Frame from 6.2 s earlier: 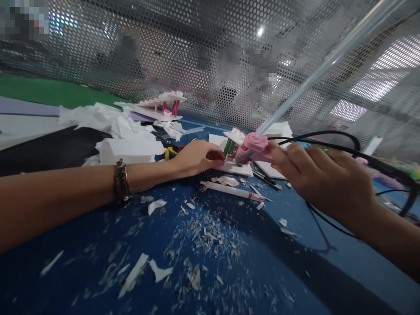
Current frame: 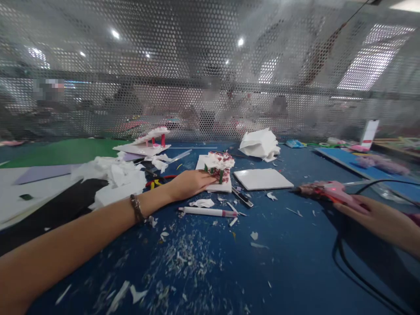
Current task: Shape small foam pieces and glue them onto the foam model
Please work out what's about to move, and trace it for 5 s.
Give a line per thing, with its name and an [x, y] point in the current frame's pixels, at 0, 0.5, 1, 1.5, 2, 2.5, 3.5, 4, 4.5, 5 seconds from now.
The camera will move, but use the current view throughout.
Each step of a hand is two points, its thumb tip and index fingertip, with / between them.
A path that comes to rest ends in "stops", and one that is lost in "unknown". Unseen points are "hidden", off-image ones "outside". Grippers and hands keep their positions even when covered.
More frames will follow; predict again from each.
foam model with green pillars: [217, 171] [217, 170] [214, 172] [214, 172] [212, 173] [211, 173] [209, 169] stops
thin white sheet: [118, 192] [118, 192] [118, 192] [118, 192] [118, 192] [118, 192] [118, 192] [116, 202] [136, 224] [181, 276]
left hand: [209, 185]/[216, 183] [207, 185]/[216, 184] [188, 165]/[188, 167] [162, 155]/[168, 153] [158, 159]/[163, 155] [155, 159]/[162, 154] [150, 154]/[155, 155] [138, 196]/[150, 180] unknown

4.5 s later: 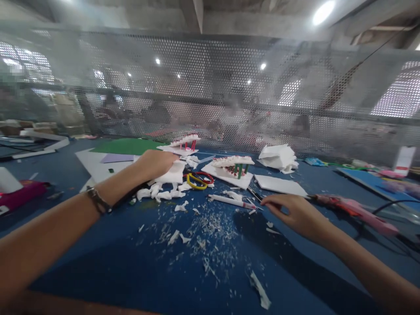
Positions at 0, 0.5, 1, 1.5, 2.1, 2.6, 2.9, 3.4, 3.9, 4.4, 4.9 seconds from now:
thin white sheet: [189, 192] [228, 214] [235, 222] [220, 254] [233, 245] [220, 240] [220, 240] [221, 245] [229, 262] [249, 266] [247, 257]
right hand: [266, 205]/[260, 210] [244, 209]/[239, 190] [264, 201]/[259, 200] [230, 215]/[213, 184] [234, 229]/[234, 229] [246, 234]/[239, 232] [246, 234]/[238, 231] [249, 236]/[240, 232] [253, 233]/[247, 236] [233, 291]/[231, 267] [227, 256]/[235, 263]

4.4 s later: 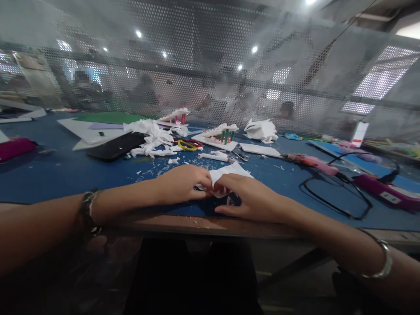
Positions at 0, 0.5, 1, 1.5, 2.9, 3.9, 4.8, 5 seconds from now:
thin white sheet: [228, 173] [228, 171] [227, 170] [222, 178] [217, 164] [215, 170] [219, 163] [216, 166]
left hand: [210, 195]/[211, 196] [207, 189]/[203, 192] [201, 190]/[207, 190] [207, 180]/[206, 183] [217, 196]/[215, 196] [207, 189]/[199, 192] [220, 189]/[209, 185] [219, 160]/[212, 162]
right hand: [218, 208]/[217, 197] [214, 192]/[220, 196] [214, 197]/[218, 194] [221, 180]/[219, 182] [226, 193]/[226, 196] [220, 190]/[224, 195] [221, 187]/[223, 191] [223, 160]/[222, 162]

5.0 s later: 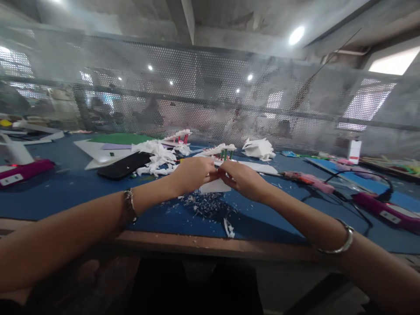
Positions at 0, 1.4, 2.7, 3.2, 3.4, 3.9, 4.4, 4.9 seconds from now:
thin white sheet: [215, 184] [218, 170] [212, 184] [212, 185] [211, 185] [211, 182] [213, 178] [216, 182]
left hand: [218, 178]/[212, 180] [214, 161]/[213, 162] [212, 203]/[206, 206] [210, 201]/[202, 203] [209, 203]/[204, 201] [213, 206]/[214, 205] [220, 207]/[216, 202] [225, 204]/[217, 204]
right hand: [222, 178]/[221, 180] [227, 162]/[226, 164] [224, 204]/[224, 205] [224, 202]/[224, 204] [224, 202]/[224, 204] [230, 203]/[223, 206] [225, 204]/[222, 206] [221, 171]/[218, 173]

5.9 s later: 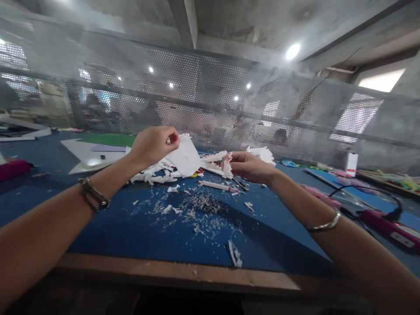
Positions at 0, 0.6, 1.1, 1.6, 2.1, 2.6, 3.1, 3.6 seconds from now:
thin white sheet: [184, 157] [178, 143] [218, 187] [224, 202] [224, 202] [223, 201] [226, 202] [226, 199]
left hand: [179, 142]/[176, 143] [167, 128]/[165, 130] [215, 167]/[213, 170] [223, 182]/[221, 181] [225, 183]/[223, 184] [224, 181]/[223, 184] [223, 182]/[225, 186] [224, 185]/[224, 189]
right hand: [225, 169]/[225, 166] [203, 156]/[200, 148] [223, 176]/[222, 158] [225, 184]/[225, 181] [228, 182]/[228, 184] [230, 184]/[227, 176] [231, 189]/[220, 186] [228, 188]/[226, 190]

